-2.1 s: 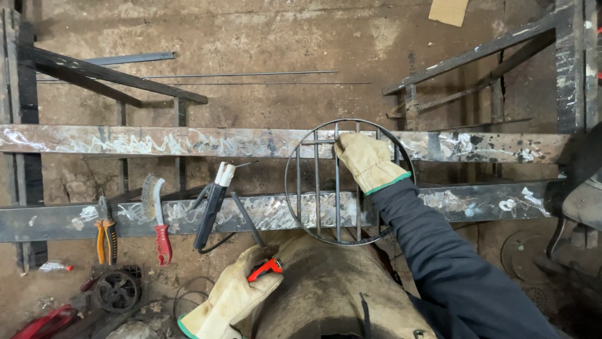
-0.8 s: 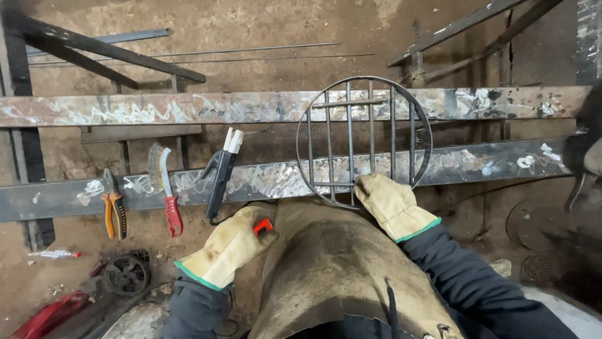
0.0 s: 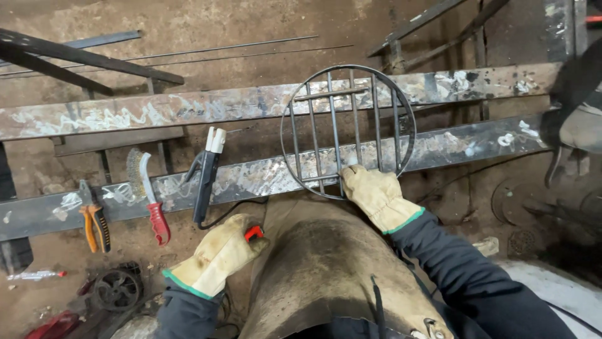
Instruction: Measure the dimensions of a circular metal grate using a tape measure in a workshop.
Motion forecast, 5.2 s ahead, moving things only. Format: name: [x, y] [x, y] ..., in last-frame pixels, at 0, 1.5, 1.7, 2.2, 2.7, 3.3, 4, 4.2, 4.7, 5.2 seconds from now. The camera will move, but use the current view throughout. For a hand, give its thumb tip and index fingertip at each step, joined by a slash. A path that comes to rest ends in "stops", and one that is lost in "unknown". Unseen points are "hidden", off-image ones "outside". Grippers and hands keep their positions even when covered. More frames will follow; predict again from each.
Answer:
red tape measure with yellow blade: [254, 233] [263, 232] [303, 226] [257, 206] [284, 181] [288, 178] [251, 176] [250, 179] stops
left hand: [264, 243]/[256, 231] [276, 240]/[265, 218] [299, 209]/[304, 195] [266, 214]/[267, 196] [289, 187]/[285, 178] [292, 187]/[289, 177] [260, 182]/[252, 163] [259, 184]/[252, 166] [257, 186]/[250, 168] [257, 189]/[250, 171]
right hand: [346, 186]/[347, 179] [355, 185]/[361, 183] [318, 229]/[315, 216] [409, 172]/[402, 169] [428, 159]/[423, 156] [426, 159]/[425, 157] [348, 174]/[345, 160] [348, 174]/[345, 162] [347, 176]/[346, 161] [350, 173]/[349, 165]

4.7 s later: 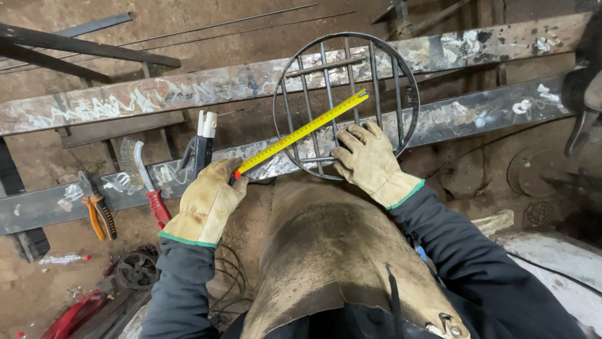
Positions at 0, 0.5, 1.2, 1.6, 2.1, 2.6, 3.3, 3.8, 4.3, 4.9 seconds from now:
red tape measure with yellow blade: [235, 174] [235, 177] [271, 178] [285, 173] [284, 171] [246, 172] [242, 177] [243, 176] [242, 177] [270, 179]
left hand: [244, 180]/[236, 161] [244, 183]/[236, 164] [272, 187]/[269, 173] [286, 185]/[282, 172] [283, 181]/[282, 170] [254, 175]/[248, 159] [250, 180]/[244, 163] [250, 180]/[244, 164] [251, 181]/[244, 164] [271, 186]/[267, 176]
right hand: [338, 165]/[335, 149] [341, 161]/[340, 153] [407, 172]/[432, 131] [406, 174]/[431, 134] [402, 173]/[426, 134] [340, 166]/[341, 152] [338, 166]/[338, 156] [338, 166]/[339, 157] [340, 165]/[340, 157] [375, 203]/[377, 193]

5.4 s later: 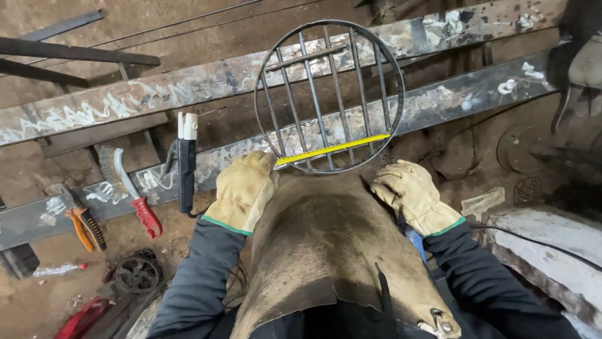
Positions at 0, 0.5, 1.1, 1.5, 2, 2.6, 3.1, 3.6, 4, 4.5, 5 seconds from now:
red tape measure with yellow blade: [276, 164] [274, 165] [204, 121] [228, 79] [231, 79] [222, 83] [226, 120] [267, 140] [241, 152] [249, 144] [247, 146]
left hand: [274, 176]/[271, 164] [274, 177]/[271, 162] [212, 127]/[206, 108] [229, 91]/[228, 77] [236, 90]/[232, 78] [224, 95]/[221, 77] [235, 127]/[230, 110] [265, 153]/[263, 137] [246, 159]/[243, 142] [250, 154]/[246, 138] [251, 156]/[248, 140]
right hand: [376, 192]/[375, 184] [376, 188]/[376, 180] [351, 98]/[358, 78] [365, 108]/[371, 97] [371, 104]/[377, 94] [334, 113]/[340, 109] [401, 102]/[407, 89] [391, 106]/[391, 87] [390, 110]/[390, 102] [392, 108]/[392, 96] [392, 109]/[391, 97]

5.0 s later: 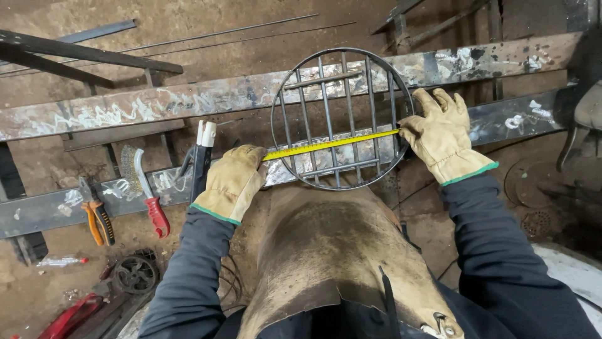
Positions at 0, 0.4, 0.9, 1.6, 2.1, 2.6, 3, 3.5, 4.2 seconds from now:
red tape measure with yellow blade: [262, 158] [263, 158] [263, 156] [264, 156] [264, 156] [263, 154] [252, 139] [252, 130] [254, 128]
left hand: [266, 168]/[264, 153] [266, 167]/[264, 152] [265, 166]/[264, 150] [266, 166]/[264, 149] [265, 165]/[263, 149] [264, 165]/[261, 146] [256, 147]/[254, 129] [257, 139]/[253, 120] [258, 137]/[256, 118]
right hand: [402, 135]/[402, 123] [402, 134]/[402, 123] [402, 134]/[402, 123] [402, 134]/[403, 123] [402, 134]/[403, 123] [404, 132]/[402, 120] [407, 131]/[430, 86] [408, 134]/[430, 91] [409, 134]/[428, 93]

